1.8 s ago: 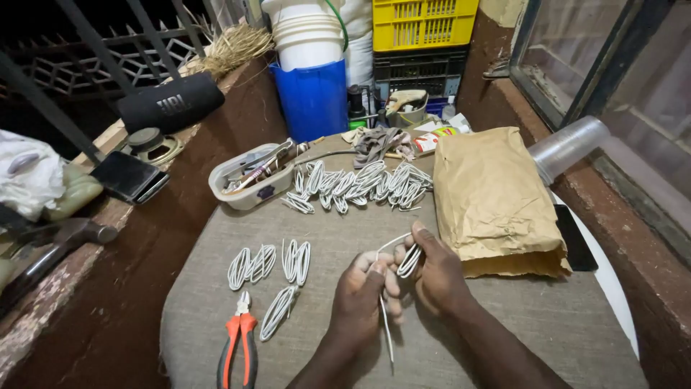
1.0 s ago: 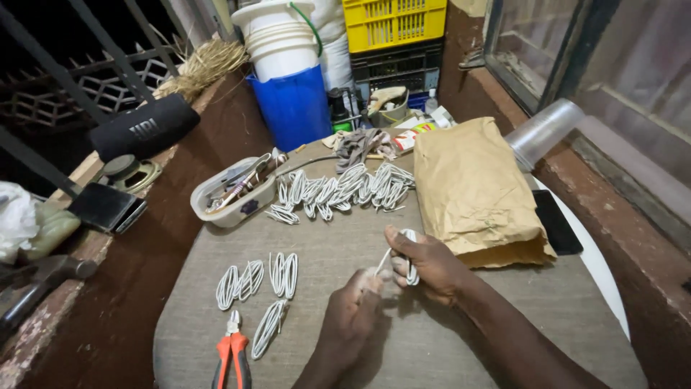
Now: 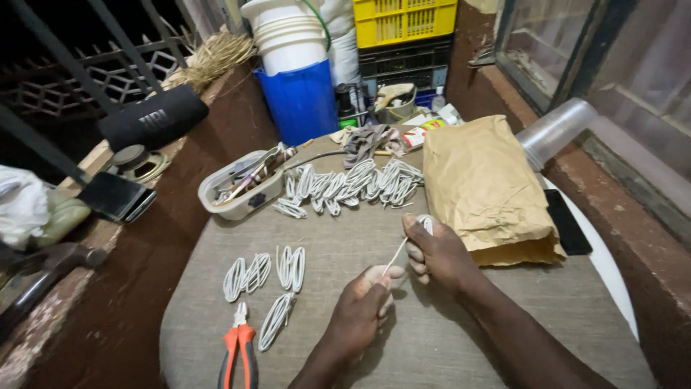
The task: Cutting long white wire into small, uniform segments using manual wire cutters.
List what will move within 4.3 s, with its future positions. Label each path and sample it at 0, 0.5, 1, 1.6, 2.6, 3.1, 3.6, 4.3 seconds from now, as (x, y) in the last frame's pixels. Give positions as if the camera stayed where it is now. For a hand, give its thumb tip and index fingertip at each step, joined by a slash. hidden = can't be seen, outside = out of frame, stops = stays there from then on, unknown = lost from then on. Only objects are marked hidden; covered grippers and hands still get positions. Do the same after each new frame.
white wire with coiled end: (422, 228) (421, 229) (393, 220) (405, 242) (378, 245) (380, 254) (408, 249) (416, 252)
left hand: (386, 277)/(407, 275) (404, 292)/(421, 277) (371, 268)/(385, 254) (369, 280)/(385, 245) (355, 273)/(348, 229) (358, 267)/(362, 235) (373, 268)/(384, 248) (382, 267)/(380, 240)
right hand: (404, 215)/(414, 249) (404, 219)/(414, 244) (398, 227)/(375, 237) (406, 259)/(388, 264) (400, 250)/(385, 247) (402, 250)/(388, 266) (395, 261)/(398, 257) (423, 242)/(404, 244)

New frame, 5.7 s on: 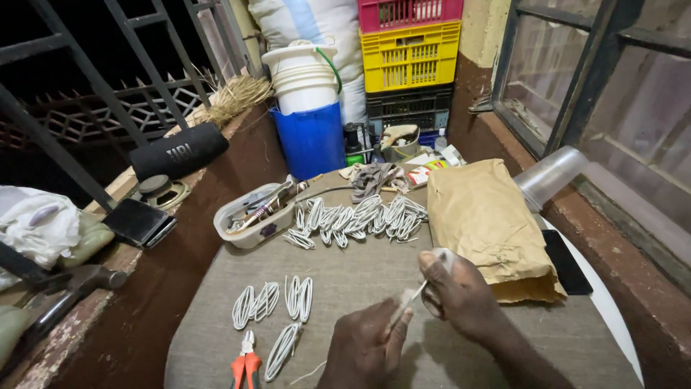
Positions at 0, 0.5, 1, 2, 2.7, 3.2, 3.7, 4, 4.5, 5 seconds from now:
white wire with coiled end: (441, 263) (429, 267) (425, 259) (431, 257) (385, 266) (409, 287) (413, 263) (432, 269) (437, 267) (435, 279)
left hand: (408, 314)/(409, 310) (393, 307)/(390, 287) (396, 311)/(383, 290) (415, 310)/(424, 299) (373, 288)/(377, 260) (384, 316)/(397, 278) (392, 301)/(385, 265) (415, 316)/(415, 287) (410, 305)/(433, 300) (432, 334)/(435, 310)
right hand: (422, 257)/(429, 285) (416, 262)/(411, 280) (429, 262)/(404, 275) (441, 248)/(421, 283) (395, 263)/(386, 292) (414, 287)/(422, 299) (427, 250)/(397, 259) (440, 243)/(418, 269) (446, 237)/(424, 263) (435, 241)/(425, 279)

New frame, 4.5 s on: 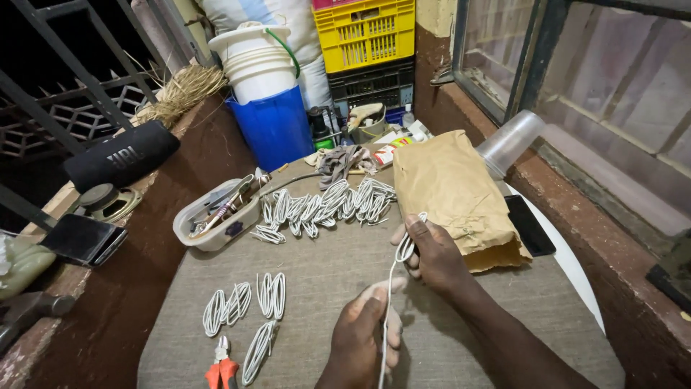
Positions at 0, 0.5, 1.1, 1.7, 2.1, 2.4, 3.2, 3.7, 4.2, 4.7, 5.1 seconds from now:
white wire with coiled end: (406, 246) (404, 259) (392, 251) (183, 250) (163, 268) (132, 271) (131, 280) (168, 282) (208, 378) (217, 372) (217, 372)
orange-handled wire cutters: (221, 370) (221, 370) (221, 370) (221, 370) (221, 370) (221, 370) (221, 370) (221, 370) (224, 379) outside (271, 331)
left hand: (382, 288)/(405, 280) (404, 315)/(408, 290) (394, 296)/(408, 284) (222, 285)/(219, 260) (199, 294)/(197, 270) (172, 303)/(159, 276) (160, 312)/(165, 282) (219, 297)/(231, 272) (244, 388)/(221, 384) outside (280, 332)/(268, 304)
right hand: (412, 216)/(394, 244) (401, 221)/(395, 260) (399, 218)/(380, 255) (323, 335)/(325, 369) (313, 351)/outside (305, 353)/outside (299, 361)/outside (365, 295)/(367, 311) (393, 317)/(415, 329) (403, 238)/(347, 266) (375, 272)/(351, 263)

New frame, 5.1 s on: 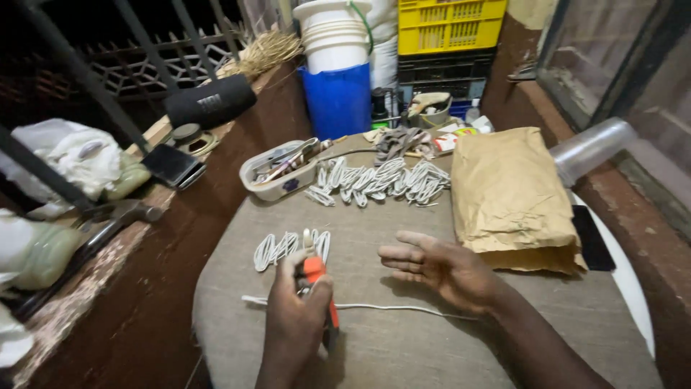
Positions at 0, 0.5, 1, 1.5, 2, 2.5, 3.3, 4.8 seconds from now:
white wire with coiled end: (257, 300) (257, 300) (257, 300) (257, 300) (257, 300) (257, 300) (257, 300) (247, 313)
orange-handled wire cutters: (316, 277) (367, 243) (376, 255) (378, 249) (396, 253) (392, 257) (392, 247) (438, 223)
left hand: (326, 279)/(317, 253) (359, 233)/(367, 223) (358, 237)/(383, 239) (362, 235)/(378, 264) (381, 242)/(390, 290) (385, 251)/(408, 253) (386, 251)/(392, 277) (417, 281)/(408, 275)
right hand: (422, 245)/(397, 236) (419, 244)/(398, 239) (382, 274)/(389, 290) (387, 266)/(388, 284) (409, 243)/(396, 279) (406, 245)/(396, 256) (399, 264)/(399, 256) (428, 232)/(420, 246)

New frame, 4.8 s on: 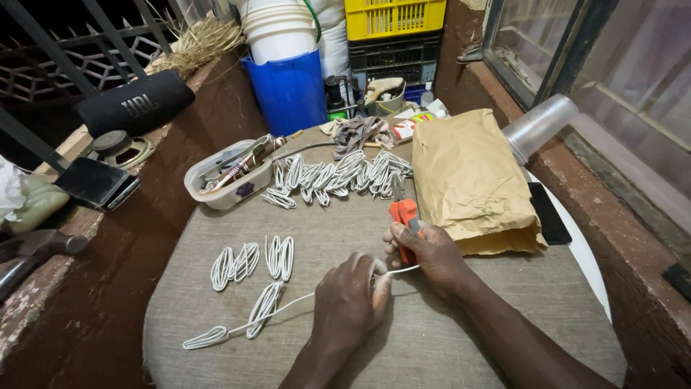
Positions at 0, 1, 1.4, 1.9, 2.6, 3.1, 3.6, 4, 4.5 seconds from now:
white wire with coiled end: (207, 338) (205, 334) (206, 330) (206, 331) (206, 323) stops
orange-handled wire cutters: (404, 217) (393, 223) (392, 225) (393, 225) (384, 231) stops
left hand: (389, 277)/(378, 272) (369, 261)/(362, 263) (370, 261)/(366, 262) (371, 260)/(366, 254) (369, 258)/(365, 249) (370, 260)/(364, 249) stops
right hand: (395, 226)/(388, 240) (381, 238)/(405, 259) (382, 240)/(402, 259) (383, 237)/(369, 246) (378, 246)/(363, 240) (377, 247)/(364, 242) (378, 249)/(366, 246) (374, 247)/(375, 252) (373, 252)/(378, 255)

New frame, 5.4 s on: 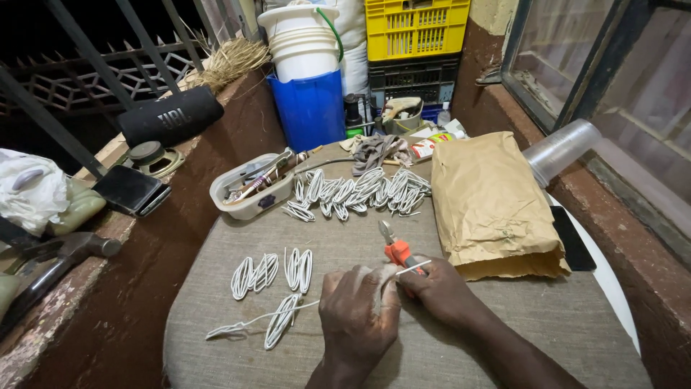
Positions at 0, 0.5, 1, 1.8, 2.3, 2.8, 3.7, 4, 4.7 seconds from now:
white wire with coiled end: (227, 330) (227, 329) (227, 330) (252, 321) (313, 306) (319, 286) (323, 294) stops
left hand: (392, 278)/(392, 268) (394, 279)/(392, 273) (396, 279)/(394, 271) (396, 279)/(388, 280) (402, 283)/(399, 274) (398, 257)/(392, 254) (404, 270)/(395, 252) (406, 269)/(399, 254) (408, 272)/(402, 257)
right hand: (395, 278)/(413, 282) (399, 280)/(422, 287) (393, 280)/(378, 273) (399, 276)/(381, 271) (392, 280)/(409, 285) (394, 264)/(401, 280) (396, 276)/(388, 275) (401, 273)/(389, 277) (401, 276)/(399, 286)

